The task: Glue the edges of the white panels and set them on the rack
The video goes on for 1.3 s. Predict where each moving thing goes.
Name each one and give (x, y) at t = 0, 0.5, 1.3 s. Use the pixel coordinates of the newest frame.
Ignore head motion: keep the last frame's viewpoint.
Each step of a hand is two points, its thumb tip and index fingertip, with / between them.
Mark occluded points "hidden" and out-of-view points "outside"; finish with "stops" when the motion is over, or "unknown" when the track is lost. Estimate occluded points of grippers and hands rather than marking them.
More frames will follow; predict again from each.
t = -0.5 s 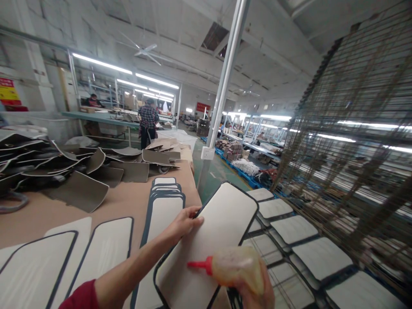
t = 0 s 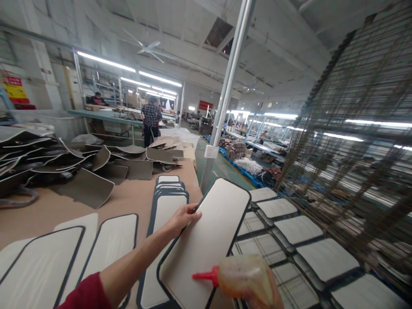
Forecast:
glue squeeze bottle with red nozzle: (245, 260) (251, 256) (278, 230)
white panel with dark border: (205, 243) (207, 249) (212, 255)
left hand: (208, 215)/(208, 213) (203, 232)/(216, 222) (210, 243)/(225, 230)

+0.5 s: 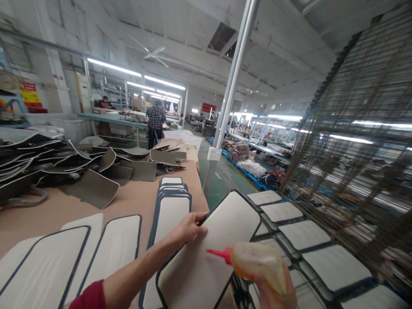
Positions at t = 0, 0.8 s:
glue squeeze bottle with red nozzle: (255, 263) (282, 236)
white panel with dark border: (209, 253) (214, 260)
left hand: (206, 236)/(219, 226) (212, 248)/(228, 234)
right hand: (255, 272)/(268, 255) (280, 236)/(297, 236)

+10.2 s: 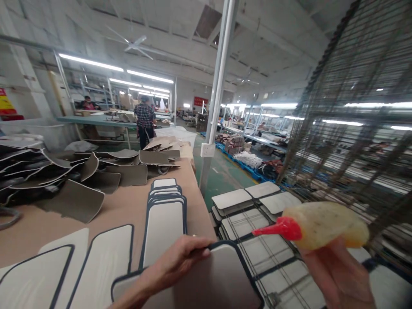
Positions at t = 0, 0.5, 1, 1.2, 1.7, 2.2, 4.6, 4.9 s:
glue squeeze bottle with red nozzle: (319, 227) (322, 237) (327, 251) (332, 257) (323, 242) (329, 251) hidden (315, 260)
white panel with dark border: (193, 288) (201, 306) outside outside outside outside (152, 298) (153, 285)
left hand: (216, 254)/(213, 267) outside outside outside outside (239, 285)/(224, 276) (204, 236)/(187, 243) (198, 225)/(191, 231)

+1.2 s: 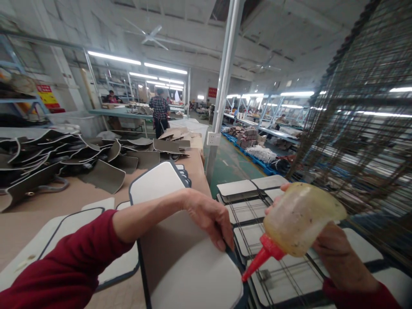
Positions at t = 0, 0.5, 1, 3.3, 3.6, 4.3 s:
glue squeeze bottle with red nozzle: (297, 221) (297, 213) (300, 220) hidden (291, 230) (293, 229)
white panel with dark border: (182, 245) (175, 238) (163, 238) (154, 234) (155, 228) (162, 232)
left hand: (224, 280)/(225, 266) (218, 253)/(214, 248) (213, 228)/(207, 228) (195, 200)/(183, 205) (192, 193)/(187, 199) (193, 184)/(187, 187)
right hand: (306, 221)/(286, 187) (296, 218)/(296, 191) (295, 221)/(304, 196) unknown

